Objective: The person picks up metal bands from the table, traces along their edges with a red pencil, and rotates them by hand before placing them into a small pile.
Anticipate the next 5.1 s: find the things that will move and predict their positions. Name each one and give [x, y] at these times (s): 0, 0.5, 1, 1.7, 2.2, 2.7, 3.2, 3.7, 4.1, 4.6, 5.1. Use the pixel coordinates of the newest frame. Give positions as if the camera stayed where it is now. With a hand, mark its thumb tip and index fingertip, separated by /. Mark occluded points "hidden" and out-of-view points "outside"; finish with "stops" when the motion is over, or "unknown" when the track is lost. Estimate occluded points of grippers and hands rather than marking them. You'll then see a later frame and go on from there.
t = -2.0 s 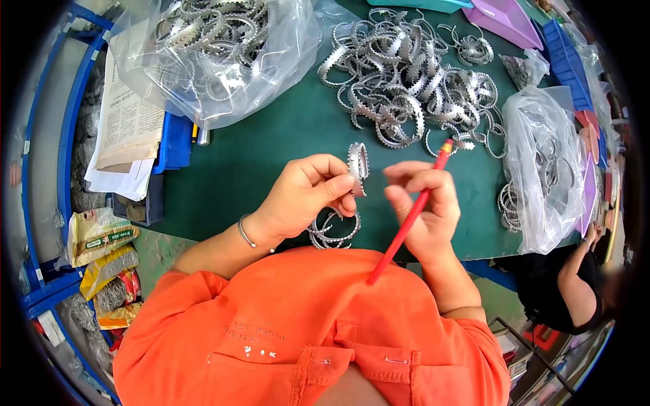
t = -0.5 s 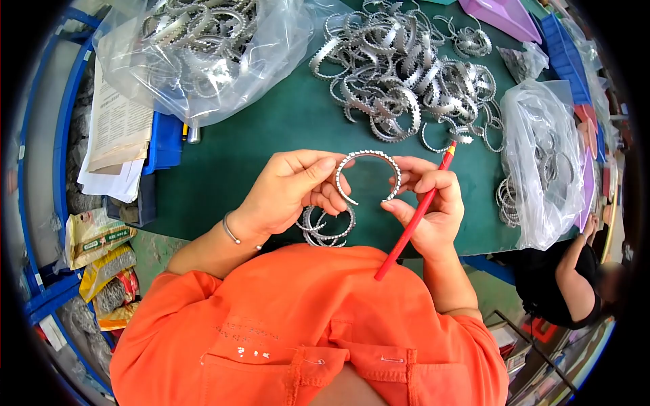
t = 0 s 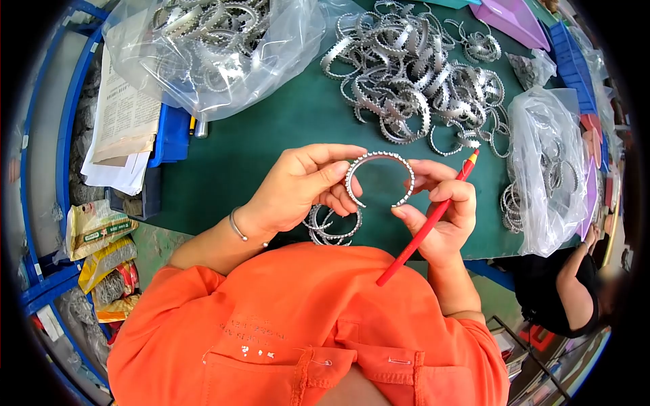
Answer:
red pencil: [430, 222] [425, 238] [426, 246] [441, 233] [445, 212] [451, 226] [449, 211] [447, 223] [446, 233] [445, 215] [484, 131]
serrated metal band: [380, 180] [368, 203] [364, 209] [377, 192] [385, 198] [386, 202] [394, 178] [399, 186] [385, 189] [337, 214] [332, 215]
left hand: [341, 160]/[363, 155] [351, 180]/[370, 178] [349, 176]/[367, 175] [353, 189]/[370, 180] [353, 198]/[371, 190] [357, 201]/[373, 193] [352, 185]/[362, 162] [358, 186]/[369, 172] [346, 172]/[356, 161] [319, 194]/[330, 198] [320, 186]/[329, 183]
right hand: [395, 211]/[433, 193] [366, 243]/[410, 225] [373, 243]/[409, 234] [409, 210]/[438, 189] [420, 191]/[410, 193] [417, 197]/[412, 203] [412, 189]/[427, 168] [402, 202]/[420, 179] [402, 212]/[423, 199] [426, 180]/[424, 177] [464, 79]/[484, 83]

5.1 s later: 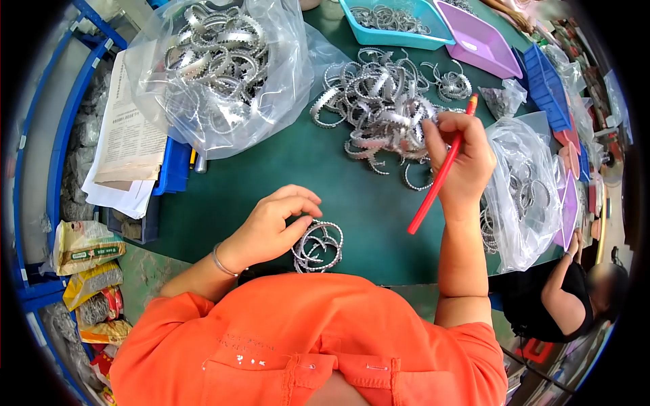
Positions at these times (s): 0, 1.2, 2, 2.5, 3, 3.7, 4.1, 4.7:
red pencil: [445, 166] [420, 224] [412, 228] [418, 226] [418, 229] [410, 229] [423, 222] [415, 246]
serrated metal band: [414, 122] [343, 206] [346, 211] [350, 209] [351, 208] [353, 205] [359, 209] [358, 227]
left hand: [307, 220]/[315, 217] [317, 194]/[325, 192] [320, 197]/[328, 193] [318, 196]/[332, 191] [314, 193]/[332, 189] [330, 207]/[336, 180] [326, 206]/[344, 204] [338, 229]/[351, 214]
right hand: [428, 124]/[444, 126] [390, 200]/[398, 196] [376, 208]/[392, 200] [382, 204]/[396, 197] [384, 203]/[396, 199] [375, 209]/[392, 206] [393, 197]/[404, 195] [380, 237]/[394, 228]

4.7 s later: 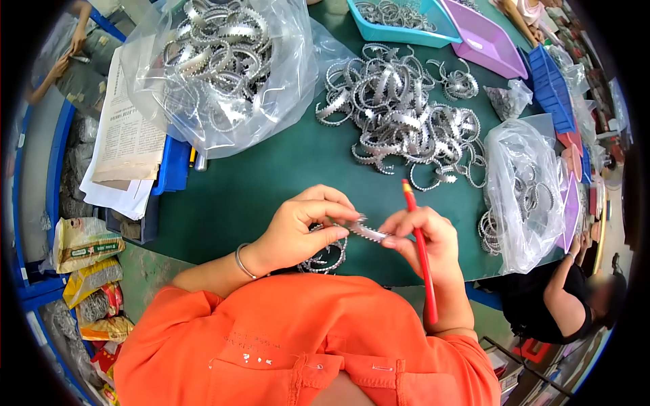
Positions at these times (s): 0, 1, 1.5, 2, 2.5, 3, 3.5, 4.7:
red pencil: [421, 251] [462, 235] [455, 237] [456, 240] [460, 243] [459, 247] [457, 247] [414, 235]
serrated metal band: hidden [395, 104] [413, 81] [421, 113] [441, 69] [476, 86] [430, 80] [360, 194]
left hand: [343, 232]/[357, 217] [382, 102]/[386, 89] [399, 88]/[397, 76] [417, 118]/[404, 105] [440, 77]/[433, 64] [466, 88]/[458, 68] [429, 86]/[419, 71] [339, 191]/[343, 189]
right hand: [386, 240]/[400, 232] [454, 197]/[462, 200] [447, 201]/[456, 202] [447, 206]/[456, 207] [451, 207]/[459, 208] [452, 210]/[459, 211] [448, 211]/[456, 212] [388, 213]/[404, 201]

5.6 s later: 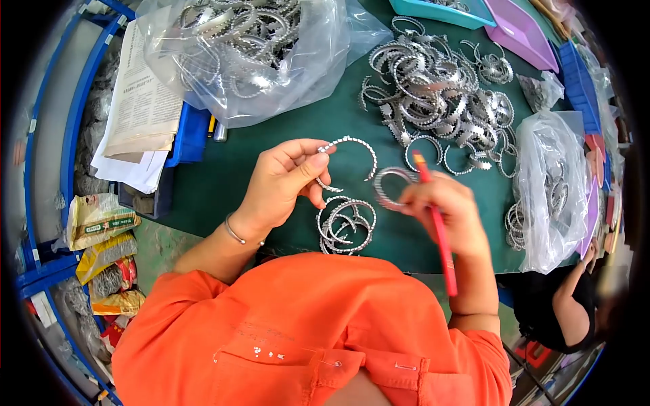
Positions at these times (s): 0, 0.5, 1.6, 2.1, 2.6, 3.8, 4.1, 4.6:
red pencil: [438, 223] [450, 214] [454, 220] [452, 221] [447, 220] [460, 227] [446, 227] [448, 228]
serrated metal band: [346, 164] [357, 175] [392, 185] [388, 185] [388, 185] [387, 193] [388, 194] [386, 199]
serrated metal band: [395, 189] [444, 162] stops
left hand: [320, 154]/[331, 150] [335, 168]/[344, 161] [360, 192]/[370, 168] [360, 190]/[368, 168] [362, 192]/[370, 166] [363, 184]/[375, 172] [362, 189]/[373, 171] [355, 179]/[372, 181]
right hand: [412, 207]/[420, 208] [431, 176]/[432, 182] [424, 183]/[438, 185] [422, 185]/[436, 186] [416, 188]/[430, 187] [438, 189]/[446, 188] [420, 197]/[436, 190] [422, 195]/[435, 192]

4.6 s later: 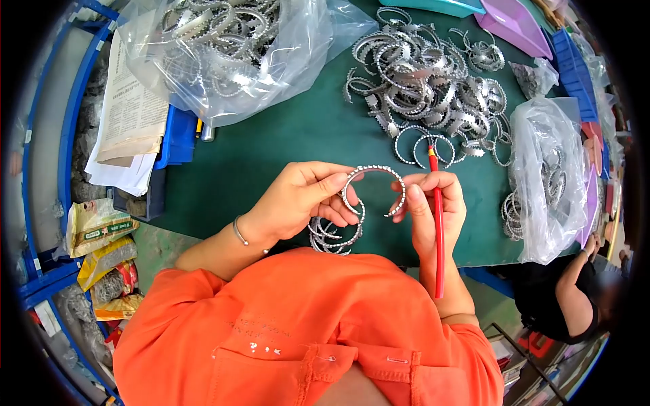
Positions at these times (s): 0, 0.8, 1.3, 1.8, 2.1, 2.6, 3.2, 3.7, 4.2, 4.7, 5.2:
red pencil: [439, 220] [414, 226] [446, 207] [442, 211] [442, 210] [443, 215] [441, 226] [442, 231] [442, 232] [434, 227] [426, 222]
left hand: [340, 172]/[358, 173] [346, 175]/[360, 162] [354, 179]/[371, 175] [343, 173]/[363, 173] [337, 169]/[362, 168] [339, 169]/[361, 169] [347, 176]/[360, 178] [348, 196]/[357, 160] [343, 190]/[346, 165] [350, 201]/[357, 177] [358, 206]/[352, 184]
right hand: [410, 187]/[423, 183] [384, 195]/[399, 193] [413, 193]/[426, 182] [408, 182]/[417, 177] [409, 181]/[418, 176] [410, 188]/[424, 182] [404, 206]/[427, 201] [399, 215]/[428, 208] [403, 210]/[429, 208] [399, 207]/[422, 199] [386, 206]/[414, 187]

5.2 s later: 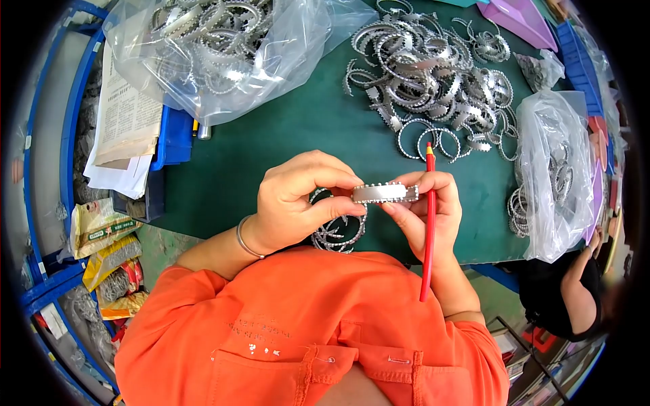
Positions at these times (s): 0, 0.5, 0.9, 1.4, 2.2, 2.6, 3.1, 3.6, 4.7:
red pencil: [431, 222] [444, 226] [443, 226] [449, 222] [462, 229] [424, 191] [469, 205] [451, 200] [449, 204]
serrated metal band: [438, 145] [438, 145] [438, 145] [438, 145] [438, 145] [443, 146] [399, 185] [376, 193] [385, 177]
left hand: [359, 206]/[353, 184] [353, 192]/[353, 173] [352, 195]/[348, 175] [343, 191]/[351, 178] outside outside [379, 178]/[390, 158] [360, 177]/[369, 173] [353, 189]/[364, 164]
right hand: [389, 205]/[418, 185] [402, 209]/[434, 195] [401, 210]/[433, 196] [425, 190]/[425, 182] [436, 187]/[449, 191] [426, 167]/[428, 160] [427, 194]/[446, 180] [416, 167]/[421, 163] [415, 170]/[426, 171]

